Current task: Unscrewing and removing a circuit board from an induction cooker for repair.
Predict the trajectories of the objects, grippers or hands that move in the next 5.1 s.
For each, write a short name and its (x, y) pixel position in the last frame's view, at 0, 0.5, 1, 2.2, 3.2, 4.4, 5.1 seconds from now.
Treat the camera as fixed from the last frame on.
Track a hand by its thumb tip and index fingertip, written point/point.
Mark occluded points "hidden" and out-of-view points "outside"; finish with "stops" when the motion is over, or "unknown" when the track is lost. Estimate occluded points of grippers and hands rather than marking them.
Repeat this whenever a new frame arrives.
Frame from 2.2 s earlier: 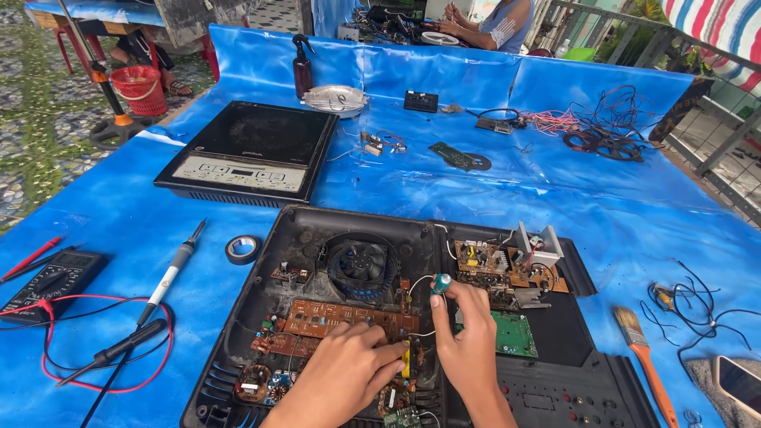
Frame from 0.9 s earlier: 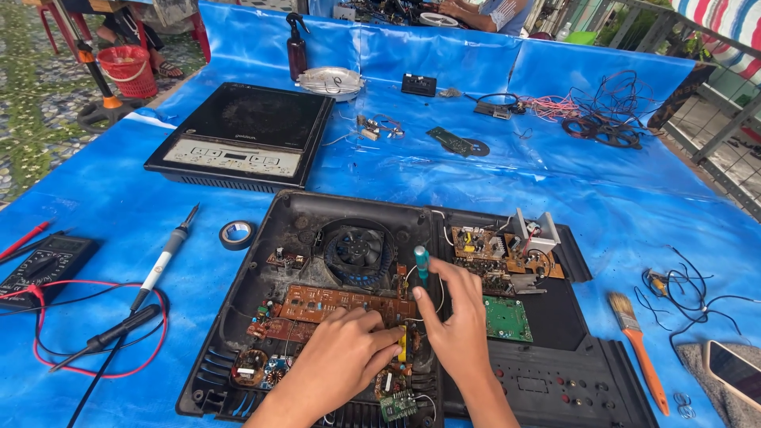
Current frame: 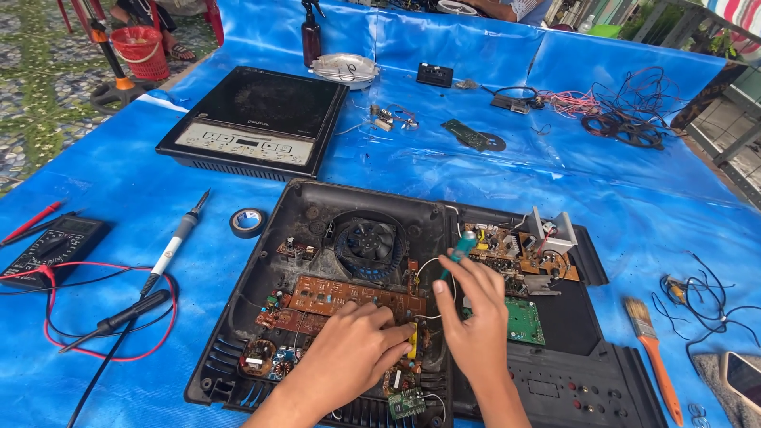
teal-handled screwdriver: (454, 259) (463, 258) (470, 256) (458, 259) (449, 254) (444, 253) (440, 253)
right hand: (432, 288)/(435, 261) (440, 286)/(445, 258) (444, 284)/(453, 256) (435, 288)/(441, 263) (424, 299)/(434, 257) (426, 292)/(435, 256) (423, 295)/(465, 245)

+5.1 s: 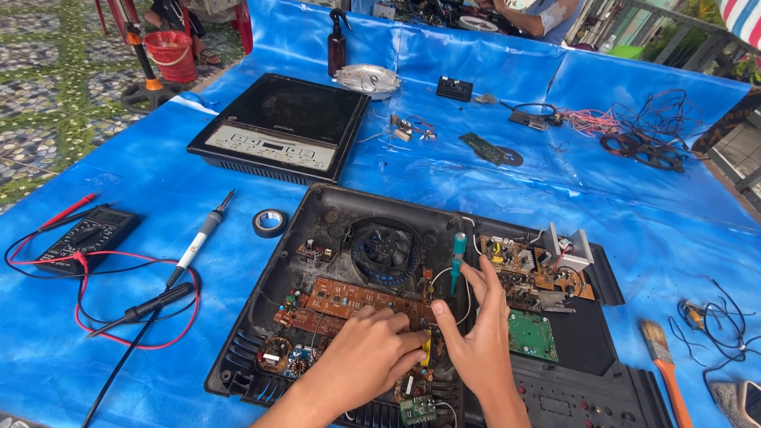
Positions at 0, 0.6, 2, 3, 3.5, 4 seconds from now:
teal-handled screwdriver: (457, 263) (450, 270) (475, 282) (476, 277) (454, 278) (469, 270)
right hand: (439, 303)/(482, 256) (436, 306)/(472, 257) (469, 287)/(478, 291) (477, 280)/(479, 276) (449, 287)/(457, 282) (466, 272)/(476, 272)

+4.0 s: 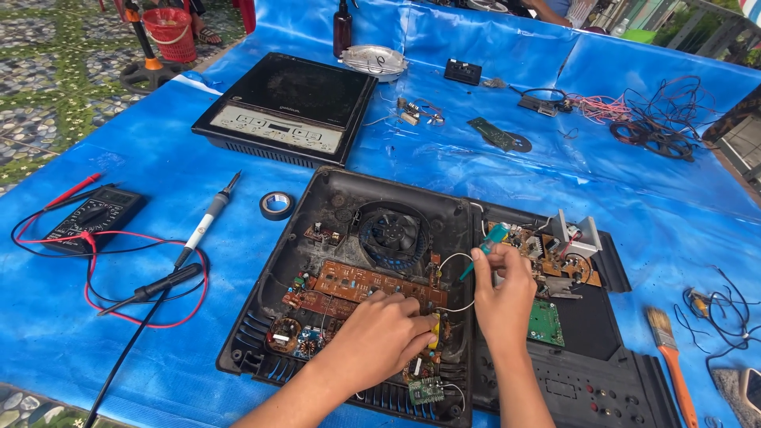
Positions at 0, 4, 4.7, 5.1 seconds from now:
left hand: (431, 339)/(432, 324) (512, 412)/(496, 390) (425, 278)/(427, 264) (435, 277)/(418, 287)
right hand: (478, 255)/(487, 255) (456, 285)/(460, 252) (470, 276)/(479, 275) (481, 252)/(498, 218)

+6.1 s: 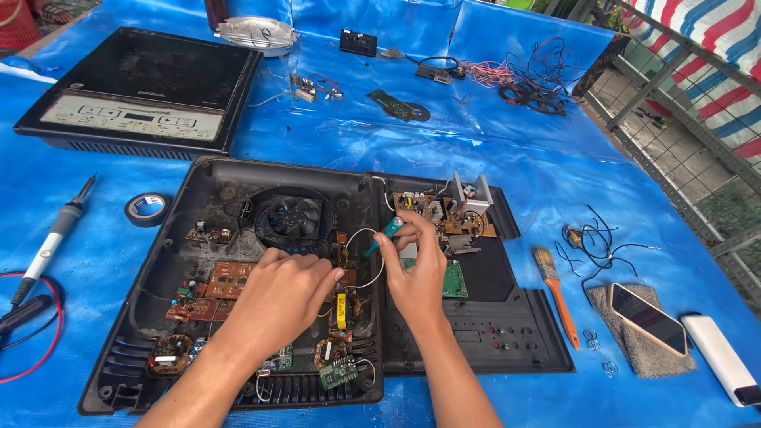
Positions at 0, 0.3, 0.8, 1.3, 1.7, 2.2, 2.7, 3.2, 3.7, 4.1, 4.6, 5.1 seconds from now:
teal-handled screwdriver: (382, 237) (382, 234) (384, 236) (378, 234) (370, 230) (380, 226) (372, 219) (376, 221) (365, 219) stops
right hand: (381, 238)/(399, 215) (386, 240)/(389, 212) (386, 241)/(386, 227) (377, 242)/(384, 226) (366, 247)/(370, 238) (371, 246)/(376, 235) (366, 251)/(371, 233) (370, 248)/(369, 246) (363, 250)/(366, 244) (365, 248)/(366, 248) stops

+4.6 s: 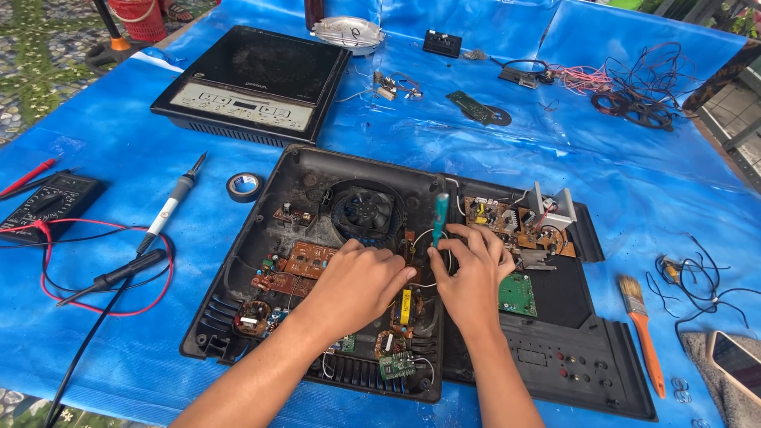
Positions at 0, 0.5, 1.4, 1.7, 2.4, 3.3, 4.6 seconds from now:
teal-handled screwdriver: (439, 222) (439, 225) (455, 237) (451, 233) (440, 231) stops
right hand: (436, 251)/(437, 251) (434, 251)/(435, 253) (432, 251)/(440, 256) (433, 249)/(439, 252) (434, 252)/(440, 256) (480, 251)/(480, 241) (469, 248)/(479, 245)

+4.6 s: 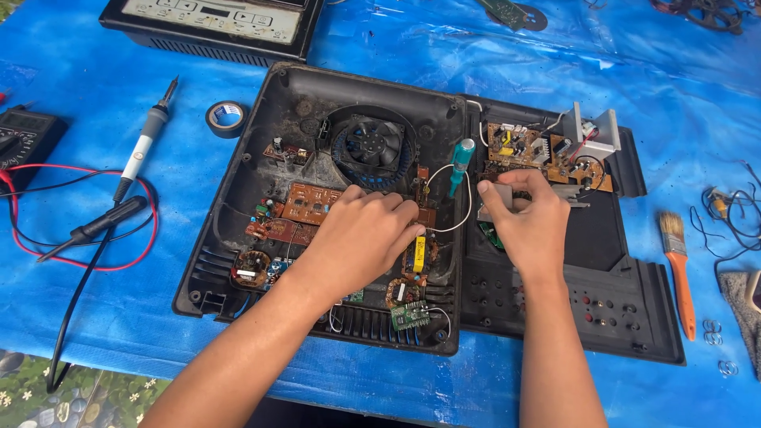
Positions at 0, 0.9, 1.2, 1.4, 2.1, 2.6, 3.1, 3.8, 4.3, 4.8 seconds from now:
teal-handled screwdriver: (458, 170) (505, 182) (505, 184) (492, 195) (468, 210) (534, 250) (534, 258) (526, 272) (517, 278) (507, 283)
left hand: (416, 229)/(412, 222) (414, 224)/(412, 221) (431, 272)/(422, 239) (423, 270)/(422, 240) (422, 273)/(425, 243) (421, 273)/(425, 235) (417, 270)/(423, 240) (422, 274)/(426, 236) stops
right hand: (490, 189)/(501, 185) (477, 182)/(496, 166) (486, 183)/(514, 163) (510, 174)/(501, 165) (464, 196)/(481, 173) (555, 214)/(559, 207) (561, 233)/(565, 225) (539, 258)/(569, 263) (526, 283)/(561, 274) (527, 293)/(558, 284)

